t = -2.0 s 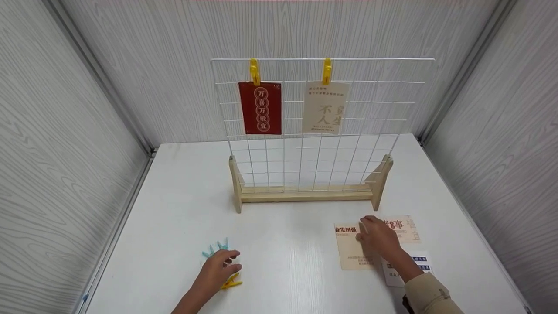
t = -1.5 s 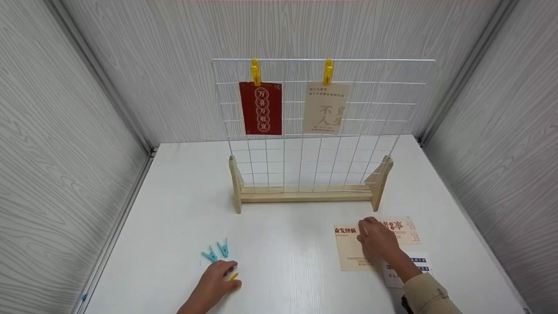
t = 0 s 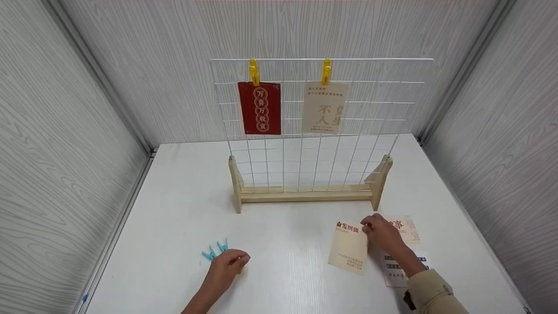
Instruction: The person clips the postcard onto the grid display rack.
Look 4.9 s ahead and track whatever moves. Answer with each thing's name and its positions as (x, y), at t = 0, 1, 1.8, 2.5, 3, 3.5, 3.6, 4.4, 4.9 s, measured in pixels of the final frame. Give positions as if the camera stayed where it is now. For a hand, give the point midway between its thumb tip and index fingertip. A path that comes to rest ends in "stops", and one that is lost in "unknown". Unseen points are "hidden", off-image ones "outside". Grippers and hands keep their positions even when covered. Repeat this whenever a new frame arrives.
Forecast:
beige postcard with bold red heading: (349, 247) (341, 235) (341, 225) (343, 220) (346, 211) (354, 196) (355, 194) (361, 179) (366, 167)
yellow clothespin: (239, 271) (255, 250) (271, 234) (284, 222) (301, 206) (305, 180) (306, 176) (326, 155) (344, 142)
left hand: (246, 252) (259, 233) (273, 224) (285, 211) (302, 198) (306, 170) (308, 166) (328, 146) (347, 133)
right hand: (358, 221) (357, 215) (358, 208) (356, 200) (360, 192) (366, 177) (368, 175) (377, 159) (384, 146)

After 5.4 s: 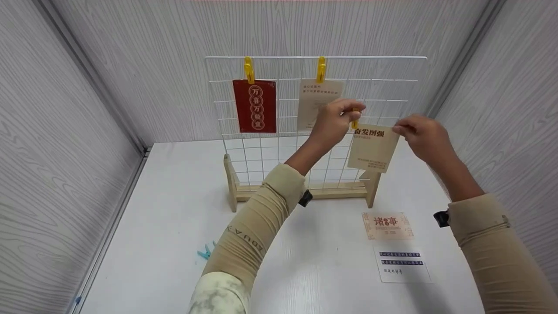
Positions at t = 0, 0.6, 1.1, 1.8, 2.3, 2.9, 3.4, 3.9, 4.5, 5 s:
beige postcard with bold red heading: (373, 148) (378, 124) (377, 110) (376, 106) stops
yellow clothespin: (355, 120) (368, 95) (381, 77) hidden hidden (383, 70) stops
left hand: (358, 107) (373, 83) (386, 67) (388, 61) (387, 62) (389, 64) (390, 63) (390, 60) (386, 57) (377, 69)
right hand: (390, 125) (395, 100) (396, 83) (394, 79) (395, 76) (395, 78) (396, 75) (396, 75) (397, 74) (404, 77)

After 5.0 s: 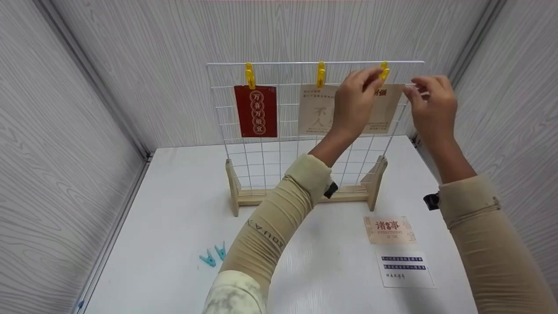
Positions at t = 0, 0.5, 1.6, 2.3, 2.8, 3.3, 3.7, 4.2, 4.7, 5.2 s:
teal clothespin: (208, 259) (208, 259) (208, 259) (208, 259) (207, 258) (207, 258) (209, 257) (208, 251) (206, 248) (215, 244)
left hand: (377, 73) (349, 125) (255, 210) (214, 236) (201, 246) (202, 253) (207, 250) (207, 248) (207, 241) (214, 234)
right hand: (404, 81) (417, 119) (401, 206) (398, 219) (396, 217) (395, 219) (397, 218) (399, 218) (402, 217) (403, 213)

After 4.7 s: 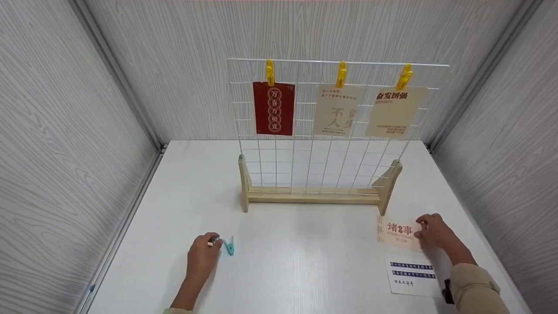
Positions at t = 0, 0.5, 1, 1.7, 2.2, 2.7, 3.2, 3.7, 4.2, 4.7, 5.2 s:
pink postcard with red characters: (402, 233) (399, 228) (379, 222) (336, 216) (315, 209) (304, 203) (298, 195) (295, 184) (291, 175) stops
teal clothespin: (215, 241) (225, 237) (235, 234) (259, 221) (270, 211) (272, 198) (277, 182) (283, 167) (281, 162) stops
left hand: (217, 234) (224, 228) (235, 219) (259, 209) (269, 197) (273, 187) (278, 171) (281, 157) (279, 152) (281, 151) (283, 150)
right hand: (413, 223) (415, 219) (396, 211) (355, 204) (332, 198) (319, 191) (313, 183) (309, 172) (306, 165) stops

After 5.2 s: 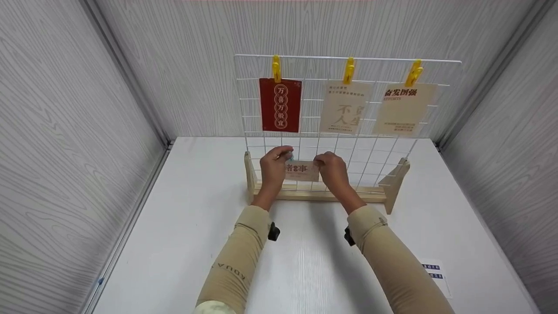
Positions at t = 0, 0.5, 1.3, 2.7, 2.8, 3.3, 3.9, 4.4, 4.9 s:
teal clothespin: hidden hidden hidden (236, 245) (236, 245) (236, 245) (234, 243) (238, 236) (245, 233)
white postcard with blue stripes: (434, 272) (434, 272) (434, 272) (434, 272) (434, 272) (434, 272) (416, 274) (413, 276) (407, 279)
left hand: (289, 147) (289, 147) (287, 144) (249, 194) (244, 201) (226, 222) (226, 236) (239, 229) (247, 228)
right hand: (311, 159) (309, 158) (310, 159) (352, 188) (365, 195) (409, 232) (425, 264) (426, 264) (423, 268)

